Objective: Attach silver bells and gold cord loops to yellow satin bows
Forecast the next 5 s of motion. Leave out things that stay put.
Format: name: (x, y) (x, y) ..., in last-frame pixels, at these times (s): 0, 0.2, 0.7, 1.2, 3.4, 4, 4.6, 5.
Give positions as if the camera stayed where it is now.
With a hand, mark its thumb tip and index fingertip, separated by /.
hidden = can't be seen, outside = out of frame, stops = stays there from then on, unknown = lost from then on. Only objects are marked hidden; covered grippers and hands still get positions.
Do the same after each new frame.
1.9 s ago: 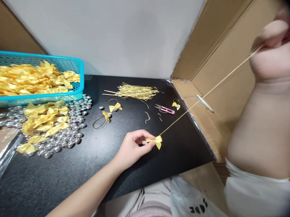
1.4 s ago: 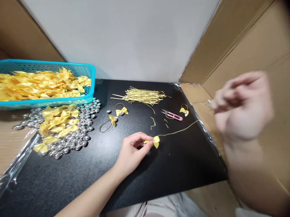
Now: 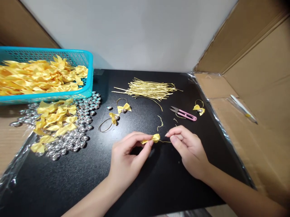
yellow satin bow with silver bell: (154, 139) (157, 142) (157, 144) (155, 141) (129, 124) (140, 127) (156, 137) (158, 140)
long gold cord: (166, 142) (165, 142) hidden hidden (186, 162) (186, 160) hidden hidden
left hand: (151, 143)/(153, 141) (154, 147)/(157, 145) (157, 146)/(159, 141) (157, 146)/(151, 128) (128, 123)/(125, 120) (142, 128)/(137, 125) (155, 141)/(152, 139) (153, 141)/(157, 140)
right hand: (169, 137)/(165, 141) (162, 142)/(164, 140) (159, 141)/(162, 146) (159, 141)/(162, 146) unknown

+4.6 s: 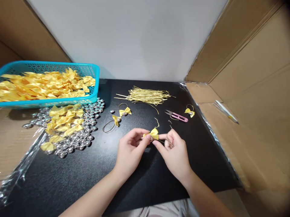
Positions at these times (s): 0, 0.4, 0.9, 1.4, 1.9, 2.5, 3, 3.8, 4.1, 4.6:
yellow satin bow with silver bell: (153, 134) (154, 136) (158, 139) (157, 139) (157, 139) (154, 137) (154, 142) (157, 147) stops
long gold cord: hidden hidden hidden hidden hidden (155, 144) (160, 145) hidden hidden (167, 144)
left hand: (152, 136)/(150, 135) (150, 138)/(154, 137) (152, 141)/(157, 138) (156, 145)/(159, 139) (155, 144)/(159, 138) (151, 142)/(154, 137) (153, 146)/(156, 135) (156, 147)/(162, 147) (156, 146)/(161, 146) (154, 147)/(159, 146)
right hand: (154, 142)/(171, 145) (158, 142)/(176, 148) (155, 145)/(174, 150) (159, 144)/(177, 152) (160, 144)/(178, 151) (158, 148)/(176, 153) (161, 146)/(179, 151) (162, 145)/(179, 151) (162, 146)/(181, 151) (182, 138)/(183, 152)

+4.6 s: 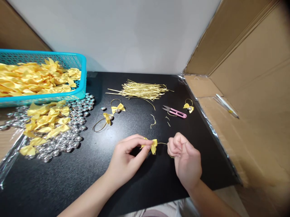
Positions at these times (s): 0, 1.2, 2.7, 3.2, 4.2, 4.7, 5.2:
yellow satin bow with silver bell: (152, 146) (152, 144) (155, 143) (152, 144) (147, 137) (140, 131) (144, 135)
long gold cord: (164, 143) (162, 143) (164, 143) (163, 143) (168, 152) (228, 148) (235, 101)
left hand: (149, 147)/(155, 146) (149, 148)/(146, 149) (148, 150)/(152, 155) (151, 148)/(148, 140) (148, 139)/(143, 138) (142, 134)/(135, 132) (144, 138)/(137, 135)
right hand: (180, 138)/(180, 151) (158, 154)/(165, 160) (160, 152)/(169, 162) (159, 152)/(168, 162) (209, 134)/(209, 136) unknown

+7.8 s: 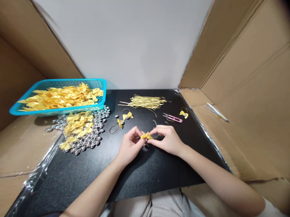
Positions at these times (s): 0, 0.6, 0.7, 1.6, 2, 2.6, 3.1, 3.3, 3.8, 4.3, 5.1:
left hand: (148, 137)/(142, 140) (147, 138)/(143, 140) (147, 137)/(143, 140) (151, 138)/(144, 142) (151, 140)/(145, 142) (151, 139)/(149, 139) (152, 138)/(150, 140) (153, 139)/(149, 140) (149, 134)/(147, 138) (152, 137)/(151, 137) (150, 136)/(148, 140)
right hand: (147, 140)/(148, 138) (151, 138)/(149, 140) (151, 137)/(149, 139) (150, 136)/(149, 134) (146, 138)/(150, 140) (148, 138)/(151, 139) (148, 136)/(151, 139) (148, 136)/(151, 139) (148, 135)/(151, 139) (148, 135)/(152, 139) (164, 125)/(160, 125)

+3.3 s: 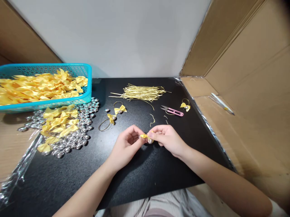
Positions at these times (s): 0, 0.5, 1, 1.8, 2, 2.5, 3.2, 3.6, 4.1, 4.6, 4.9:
yellow satin bow with silver bell: (147, 138) (147, 138) (147, 137) (147, 135) (147, 136) (146, 136) (150, 141) (152, 143) stops
long gold cord: hidden hidden hidden (157, 131) (168, 130) (165, 134) (155, 133) (154, 134) (158, 133) stops
left hand: (149, 139)/(145, 139) (146, 132)/(143, 137) (148, 135)/(148, 135) (147, 134)/(144, 139) (147, 135)/(144, 139) (146, 134)/(142, 139) (150, 139)/(147, 143) (152, 140)/(150, 144) (151, 138)/(148, 142) (154, 139)/(150, 143) (154, 139)/(150, 142)
right hand: (144, 136)/(147, 138) (144, 135)/(148, 137) (144, 135)/(149, 138) (163, 122)/(159, 123) (196, 104)/(200, 107) (171, 122)/(171, 124) (154, 117)/(156, 126) (153, 115)/(156, 125) (160, 116)/(161, 126) (157, 118)/(158, 127) (160, 116)/(160, 126)

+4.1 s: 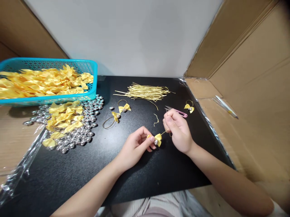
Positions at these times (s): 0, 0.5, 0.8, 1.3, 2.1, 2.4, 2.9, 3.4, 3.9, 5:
yellow satin bow with silver bell: (156, 140) (158, 141) (158, 141) (156, 140) (150, 133) (147, 134) (149, 136) (149, 133) (148, 134) (146, 132)
long gold cord: (164, 133) (162, 134) (164, 133) (164, 129) (160, 125) (164, 122) (166, 116) (166, 116) (166, 115) (167, 118)
left hand: (156, 137)/(152, 142) (159, 139)/(154, 142) (159, 138)/(154, 141) (159, 138)/(151, 140) (151, 131)/(146, 134) (149, 131)/(144, 134) (151, 132)/(145, 135) (151, 131)/(146, 135) (155, 139)/(148, 134) (148, 135)/(149, 131)
right hand: (167, 116)/(166, 126) (163, 117)/(163, 127) (166, 116)/(166, 126) (166, 115)/(167, 125) (165, 116)/(167, 126) (170, 116)/(168, 117) (151, 135)/(150, 136) (151, 134)/(152, 138) (153, 133)/(153, 137) (152, 134)/(150, 137)

